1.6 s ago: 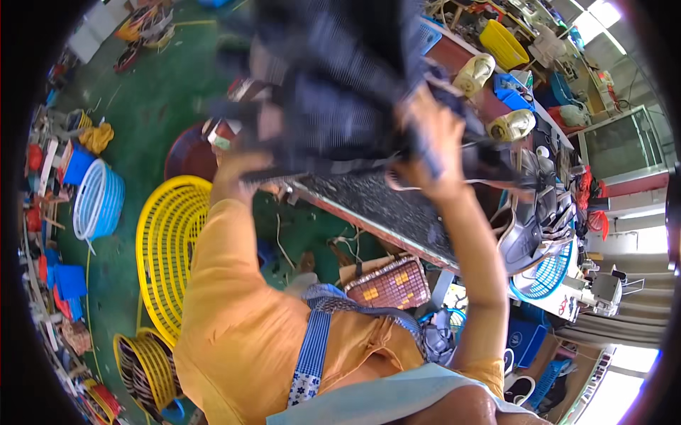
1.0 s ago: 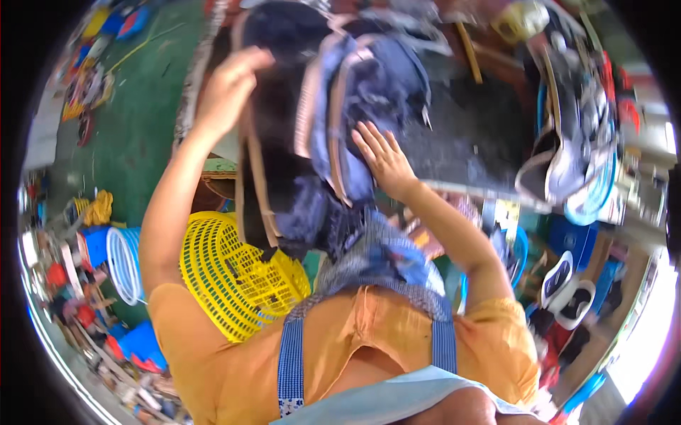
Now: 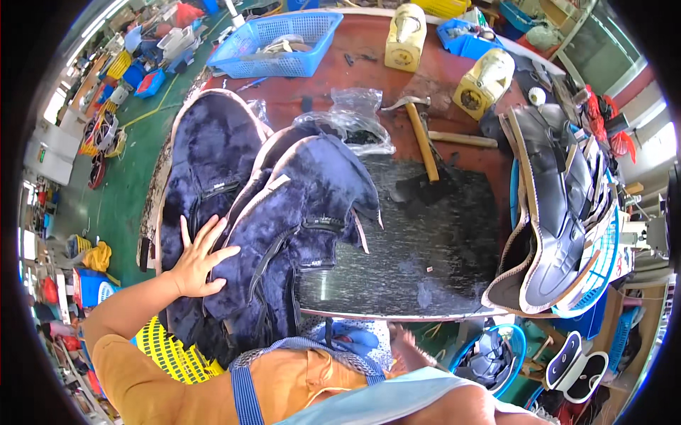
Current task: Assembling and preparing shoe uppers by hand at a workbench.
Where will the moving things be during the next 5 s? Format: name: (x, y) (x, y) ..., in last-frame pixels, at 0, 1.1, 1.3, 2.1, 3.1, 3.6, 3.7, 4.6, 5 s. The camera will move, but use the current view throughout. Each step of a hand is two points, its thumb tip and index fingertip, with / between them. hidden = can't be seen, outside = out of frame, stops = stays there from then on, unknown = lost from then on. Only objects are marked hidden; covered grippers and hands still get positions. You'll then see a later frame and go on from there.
stack of navy fur-lined boot uppers: hidden (255, 220) (258, 217) (246, 247) (252, 248) (238, 321) stops
black fur-lined zippered boot upper: hidden hidden hidden hidden (273, 257) (325, 298) (389, 332) (319, 377) (340, 375)
black fur-lined zippered boot upper: hidden hidden hidden hidden hidden (276, 368) (304, 395) (312, 393) (312, 393)
right hand: (385, 340)/(397, 326) (381, 308)/(378, 301) (386, 301)/(383, 292) (409, 329)/(410, 321) (408, 318)/(409, 284) (508, 296)/(502, 284) (522, 344)/(531, 341) (335, 397)/(329, 378) (348, 378)/(346, 367)

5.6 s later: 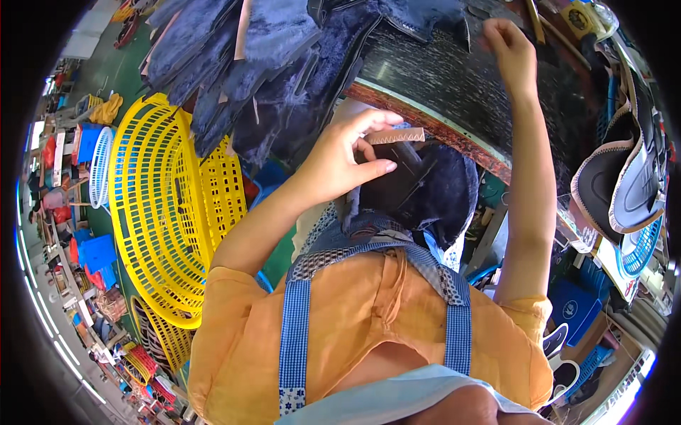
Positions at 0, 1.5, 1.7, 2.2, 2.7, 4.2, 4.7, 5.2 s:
black fur-lined zippered boot upper: (399, 181) (396, 194) (394, 193) (391, 192) (408, 193) (411, 228) (463, 233) (463, 245)
left hand: (389, 166)/(398, 124) (421, 169)/(411, 160) (422, 165)/(422, 149) (418, 162)/(422, 153) (422, 170)/(420, 161) (429, 212)/(424, 203) (444, 253)/(437, 248) (428, 256)/(428, 250)
right hand: (489, 26)/(484, 24) (436, 153)/(435, 136) (434, 154)/(436, 134) (437, 158)/(434, 145) (473, 222)/(458, 202) (470, 212)/(463, 179) (484, 224)/(484, 193) (486, 231)/(477, 219)

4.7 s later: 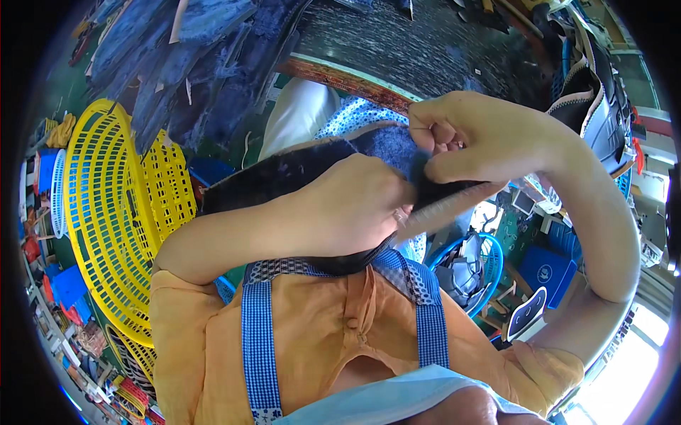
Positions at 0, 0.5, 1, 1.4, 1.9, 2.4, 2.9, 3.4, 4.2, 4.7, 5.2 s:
black fur-lined zippered boot upper: (420, 191) (423, 205) (424, 208) (416, 214) (378, 217) (368, 214) (373, 215) (359, 217) (367, 225) (362, 222) (363, 220)
left hand: (403, 217)/(395, 214) (387, 223)/(385, 216) (387, 234)/(383, 227) (385, 225)/(385, 218) (382, 199)/(379, 196) (378, 199)/(374, 192) (371, 208)/(364, 200) (347, 179)/(347, 175) (352, 190)/(350, 181) (349, 194)/(346, 186) (354, 196)/(347, 185)
right hand: (442, 177)/(437, 146) (445, 187)/(434, 175) (447, 205)/(435, 195) (423, 196)/(423, 178) (414, 192)/(399, 175) (409, 182)/(394, 165) (385, 188)/(366, 167) (386, 221)/(384, 202) (378, 225)/(370, 207) (377, 220)/(369, 200) (374, 217)/(369, 195)

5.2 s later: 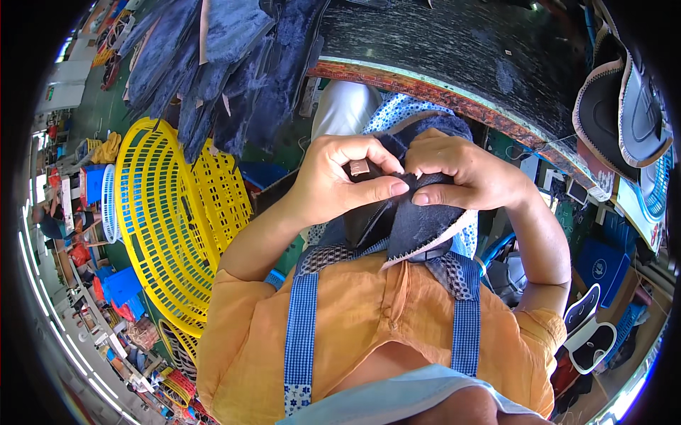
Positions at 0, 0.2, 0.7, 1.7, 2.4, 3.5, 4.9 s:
black fur-lined zippered boot upper: (404, 212) (405, 214) (381, 192) (393, 183) (182, 280) hidden (180, 186)
black fur-lined zippered boot upper: (442, 125) (442, 125) (442, 125) (442, 125) (442, 125) (358, 177) (403, 156)
left hand: (395, 188)/(387, 178) (400, 181)/(391, 178) (397, 148)/(398, 148) (394, 121)/(395, 131) (124, 298)/(126, 273) (334, 192)/(324, 168) (396, 147)/(386, 133)
right hand: (415, 208)/(409, 187) (416, 207)/(410, 183) (409, 192)/(399, 171) (400, 153)/(406, 164) (403, 130)/(410, 143) (334, 206)/(342, 205) outside

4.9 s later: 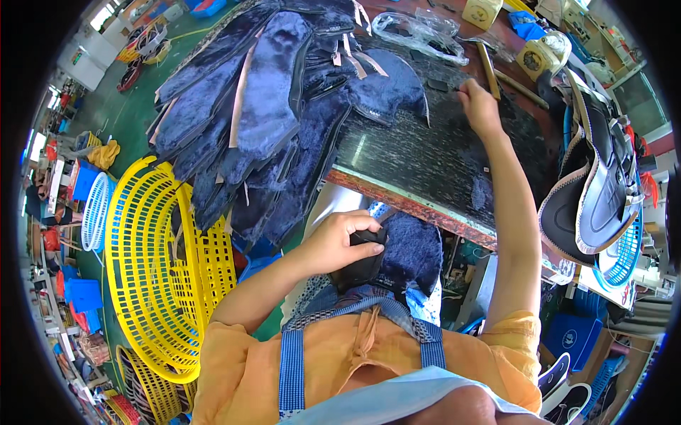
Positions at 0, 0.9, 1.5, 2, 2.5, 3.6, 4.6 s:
black fur-lined zippered boot upper: (383, 257) (378, 266) (380, 260) (394, 286) (392, 284) (382, 290) (379, 304)
left hand: (379, 250)/(372, 237) (387, 243)/(378, 239) (375, 234)/(370, 232) (415, 281)/(411, 276) (407, 273)/(404, 269) (401, 281)/(399, 275) (372, 272)/(369, 269)
right hand: (459, 94)/(461, 90) (394, 233)/(389, 211) (431, 281)/(419, 249) (431, 229)/(438, 210) (419, 222)/(429, 211) (420, 255)/(421, 245) (409, 285)/(404, 280)

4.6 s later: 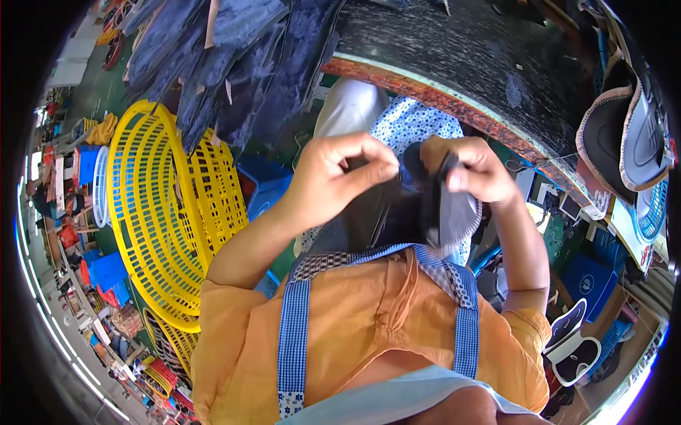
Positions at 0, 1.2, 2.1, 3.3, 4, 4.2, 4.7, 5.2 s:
black fur-lined zippered boot upper: (404, 212) (409, 214) (394, 189) (406, 187) (160, 273) (140, 269) hidden hidden
left hand: (395, 172)/(390, 169) (405, 184)/(400, 174) (404, 135)/(405, 147) (426, 129)/(421, 136) (121, 255)/(120, 229) (119, 242)/(117, 244) unknown
right hand: (443, 188)/(435, 184) (413, 214)/(423, 187) (417, 156)/(417, 147) (418, 167)/(420, 175) (384, 154)/(384, 153) (379, 127)/(375, 127) outside outside

